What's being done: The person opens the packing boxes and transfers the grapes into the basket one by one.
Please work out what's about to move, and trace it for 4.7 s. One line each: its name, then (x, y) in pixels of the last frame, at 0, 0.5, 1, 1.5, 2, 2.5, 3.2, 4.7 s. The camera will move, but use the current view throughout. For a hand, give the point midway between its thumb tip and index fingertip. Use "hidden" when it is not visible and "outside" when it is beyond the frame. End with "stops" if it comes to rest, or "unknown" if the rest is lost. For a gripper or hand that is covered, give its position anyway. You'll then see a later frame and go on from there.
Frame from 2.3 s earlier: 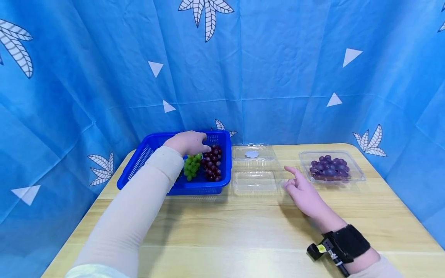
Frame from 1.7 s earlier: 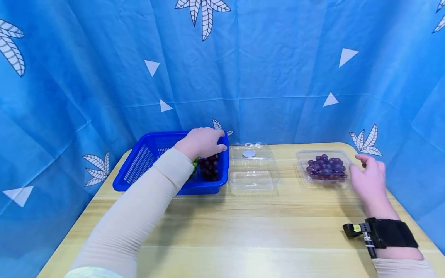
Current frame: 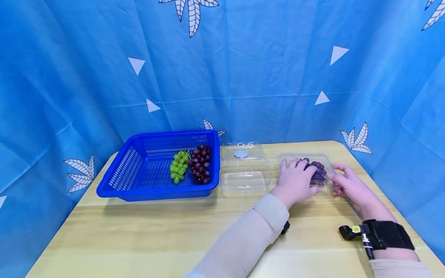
clear plastic clamshell box: (307, 172) (300, 172) (298, 173) (298, 177) (299, 175) (304, 175) (301, 172) (294, 178)
large bunch of red grapes: (309, 173) (303, 174) (302, 174) (302, 178) (302, 177) (303, 178) (303, 182) (302, 182)
left hand: (318, 178) (313, 179) (312, 181) (308, 176) (307, 176) (294, 162) (281, 143) (305, 174)
right hand: (329, 171) (326, 179) (326, 184) (322, 185) (324, 183) (328, 180) (328, 176) (323, 178)

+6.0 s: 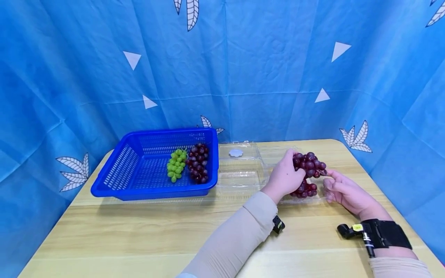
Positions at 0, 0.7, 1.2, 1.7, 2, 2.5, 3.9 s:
large bunch of red grapes: (305, 174) (309, 162) (246, 131) (172, 120) (157, 133) (147, 166) (142, 173)
left hand: (300, 160) (301, 146) (237, 112) (166, 103) (150, 116) (144, 151) (145, 146)

